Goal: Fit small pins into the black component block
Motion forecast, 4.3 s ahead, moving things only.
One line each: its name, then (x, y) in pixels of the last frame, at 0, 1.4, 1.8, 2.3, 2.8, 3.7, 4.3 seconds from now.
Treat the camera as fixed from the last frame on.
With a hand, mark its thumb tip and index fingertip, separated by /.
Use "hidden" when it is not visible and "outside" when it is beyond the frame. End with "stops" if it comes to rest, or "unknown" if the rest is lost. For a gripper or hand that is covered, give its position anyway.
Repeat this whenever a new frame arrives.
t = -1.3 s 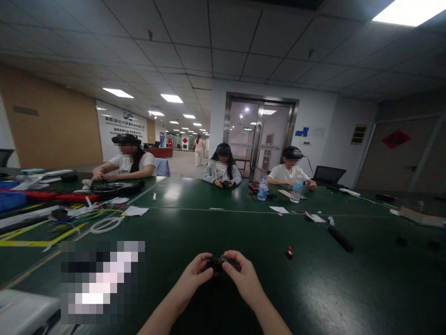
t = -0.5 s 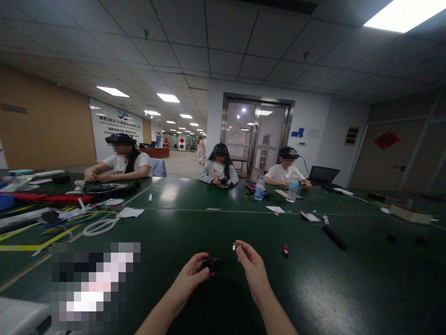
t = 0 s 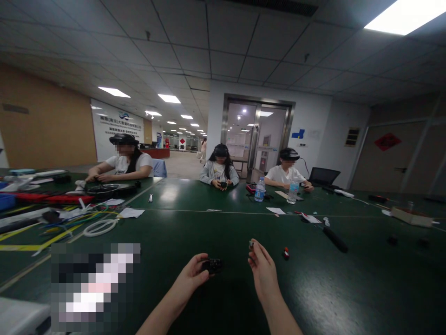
black component block: (212, 265) (206, 276) stops
small metal pin piece: (252, 245) (269, 243) (278, 241) (276, 240) (255, 241) (213, 274) (213, 276)
left hand: (210, 271)/(209, 256) (201, 283)/(204, 267) (202, 284)/(207, 268) stops
right hand: (255, 245)/(253, 241) (272, 242)/(272, 241) (281, 241)/(280, 239) (280, 241)/(279, 240) (258, 243)/(257, 239) (216, 281)/(211, 276) (217, 283)/(211, 278)

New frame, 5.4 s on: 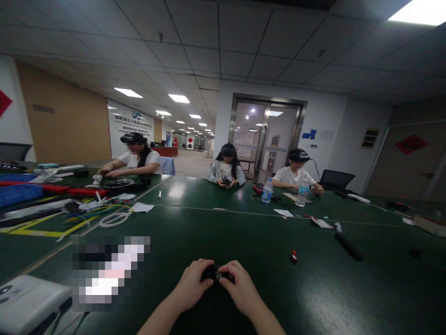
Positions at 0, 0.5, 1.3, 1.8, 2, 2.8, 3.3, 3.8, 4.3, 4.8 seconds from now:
right hand: (222, 280)/(216, 274) (224, 276)/(218, 271) (233, 281)/(220, 265) (227, 277)/(220, 266) (226, 276)/(219, 267) (223, 277)/(218, 266) (222, 277)/(218, 265) (222, 278)/(219, 264) stops

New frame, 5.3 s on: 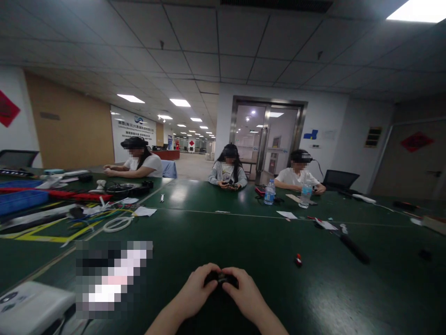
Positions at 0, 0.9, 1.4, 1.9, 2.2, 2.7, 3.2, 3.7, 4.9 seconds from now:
small metal pin piece: (222, 277) (221, 278) (228, 268) (253, 248) (267, 246) (283, 246) (286, 248) stops
right hand: (225, 285)/(221, 271) (225, 287)/(220, 278) (230, 271)/(226, 265) (255, 250)/(253, 242) (269, 247)/(269, 241) (288, 247)/(286, 243) (291, 247)/(288, 245) stops

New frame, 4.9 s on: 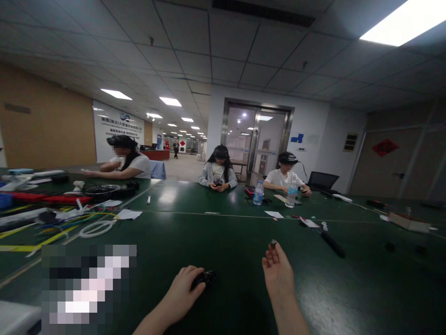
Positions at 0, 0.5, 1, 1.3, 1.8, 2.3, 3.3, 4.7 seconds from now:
small metal pin piece: (272, 244) (273, 244) (272, 242) (271, 243) (267, 243) (237, 248) (209, 282) (209, 282)
right hand: (276, 244)/(274, 244) (275, 244)/(276, 242) (275, 244)/(274, 241) (275, 243)/(273, 242) (270, 244)/(268, 241) (239, 252)/(238, 246) (213, 291)/(207, 281) (213, 292)/(211, 270)

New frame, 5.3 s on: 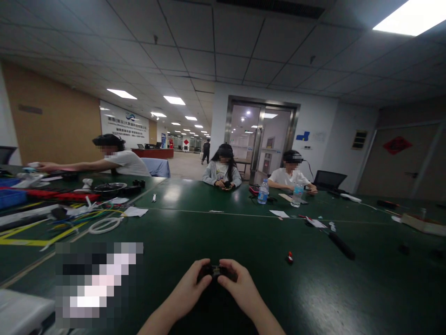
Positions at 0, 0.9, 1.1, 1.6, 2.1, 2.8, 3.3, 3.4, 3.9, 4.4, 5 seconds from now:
small metal pin piece: (217, 270) (217, 269) (216, 269) (216, 271) (216, 270) (216, 269) (217, 269) (217, 269) (224, 261) (246, 247) (272, 241)
right hand: (220, 280)/(218, 262) (220, 274)/(217, 263) (218, 276)/(217, 263) (218, 276)/(216, 267) (218, 276)/(216, 268) (218, 275)/(216, 268) (218, 273)/(217, 268) (218, 273)/(217, 268) (224, 265)/(223, 259) (248, 249)/(247, 241) (274, 243)/(271, 238)

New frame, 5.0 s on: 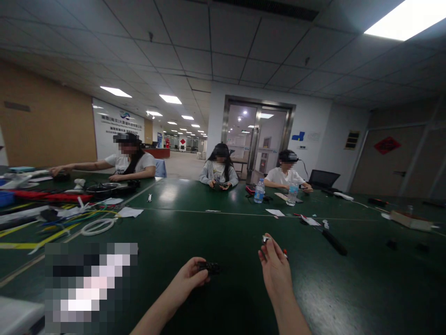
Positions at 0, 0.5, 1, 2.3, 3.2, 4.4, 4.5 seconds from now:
black component block: (209, 268) (210, 267) (210, 267) (209, 267) (207, 277) stops
small metal pin piece: (266, 239) (276, 239) (279, 241) (277, 241) (273, 240) (214, 276) (213, 277)
left hand: (207, 270)/(207, 264) (206, 269)/(207, 262) (207, 270)/(207, 263) (207, 271)/(207, 262) (204, 285)/(206, 267) stops
right hand: (268, 241)/(266, 236) (278, 241)/(275, 238) (282, 241)/(281, 240) (280, 241)/(278, 242) (276, 241)/(274, 239) (217, 283)/(212, 277) (217, 283)/(212, 277)

